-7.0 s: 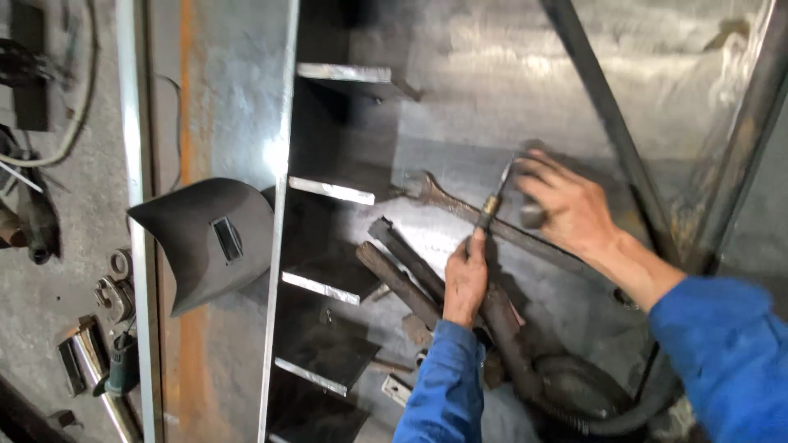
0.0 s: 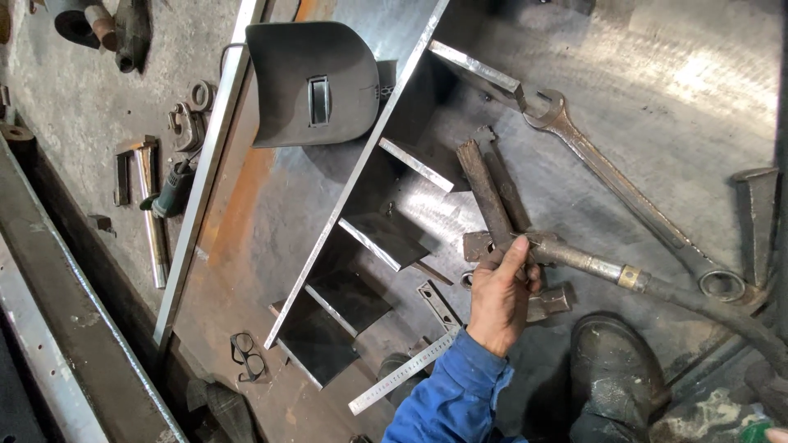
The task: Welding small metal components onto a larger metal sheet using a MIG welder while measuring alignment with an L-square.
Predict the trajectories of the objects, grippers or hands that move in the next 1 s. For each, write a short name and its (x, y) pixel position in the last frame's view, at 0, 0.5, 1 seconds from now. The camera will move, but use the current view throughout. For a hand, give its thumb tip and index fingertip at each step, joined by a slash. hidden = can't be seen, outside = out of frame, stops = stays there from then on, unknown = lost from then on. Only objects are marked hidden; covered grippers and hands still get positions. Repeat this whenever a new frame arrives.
MIG welding torch: (671, 295) (675, 300) (649, 294)
left hand: (520, 240)/(530, 245) (517, 244)/(524, 250) (510, 247)/(516, 264)

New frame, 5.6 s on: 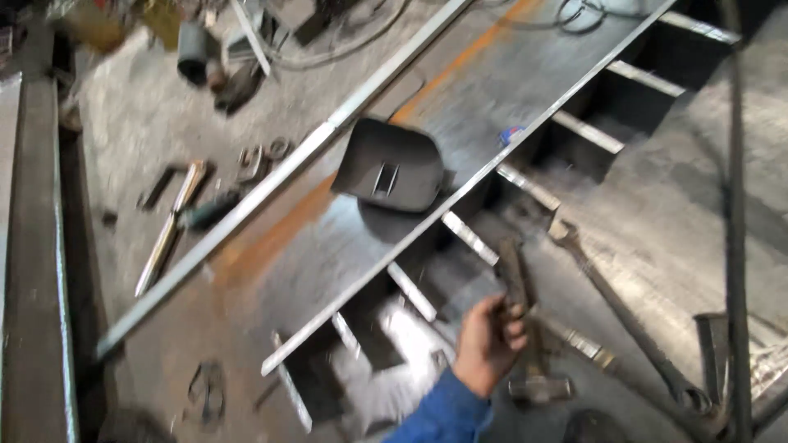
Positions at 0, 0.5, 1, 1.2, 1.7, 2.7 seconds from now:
MIG welding torch: (628, 375) (579, 336) (551, 313) (522, 332) (468, 340) (456, 337)
left hand: (501, 295)/(509, 303) (331, 310)/(320, 310) (379, 400)/(353, 376) (391, 367)/(364, 352) (378, 355)/(372, 358) (378, 355)/(364, 346)

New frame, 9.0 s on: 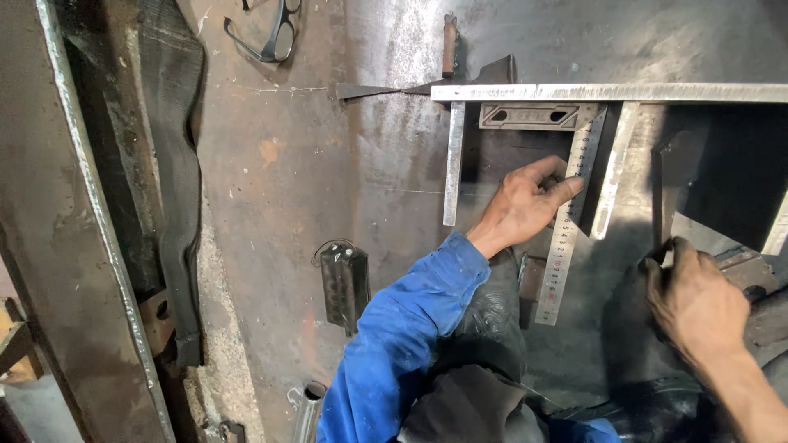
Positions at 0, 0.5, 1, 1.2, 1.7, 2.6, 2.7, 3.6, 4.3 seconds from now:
steel L-square: (571, 194) (569, 195) (549, 213) (521, 198) (533, 202) (570, 198) (571, 194) (572, 196) (568, 203)
flat tapered steel wedge: (662, 197) (647, 208) (620, 251) (555, 279) (554, 221) (585, 263) (602, 262) (737, 229) (639, 228)
left hand: (579, 183)/(570, 181) (579, 183)/(570, 181) (551, 220)/(540, 212) (526, 203)/(511, 202) (538, 201)/(528, 200) (574, 179)/(566, 179) (576, 177)/(567, 179) (579, 177)/(569, 175) (576, 176)/(569, 184)
right hand: (647, 265)/(672, 247) (631, 253)/(628, 244) (614, 283)/(615, 292) (559, 302)/(567, 313) (543, 244)/(537, 253) (592, 294)/(588, 297) (601, 287)/(601, 286) (718, 261)/(669, 287) (634, 265)/(606, 288)

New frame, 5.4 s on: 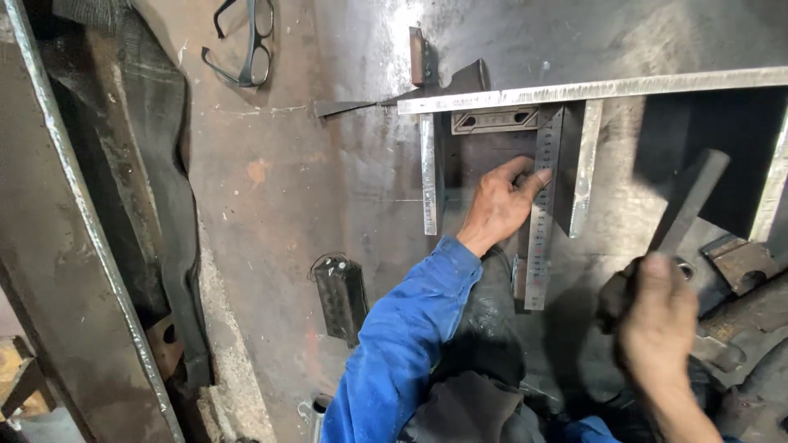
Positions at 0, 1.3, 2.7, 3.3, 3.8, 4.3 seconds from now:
steel L-square: (542, 191) (523, 203) (551, 153) (558, 179) (559, 180) (523, 253)
flat tapered steel wedge: (685, 215) (603, 247) (582, 270) (583, 263) (576, 271) (576, 271)
left hand: (547, 174)/(536, 170) (527, 186)/(518, 183) (541, 172)/(546, 149) (528, 177)/(543, 160) (528, 177)/(542, 158) (534, 237)/(546, 213)
right hand: (635, 261)/(617, 283) (600, 291)/(599, 303) (593, 309)/(619, 308) (589, 300)/(603, 295) (609, 325)/(630, 305) (732, 418)/outside

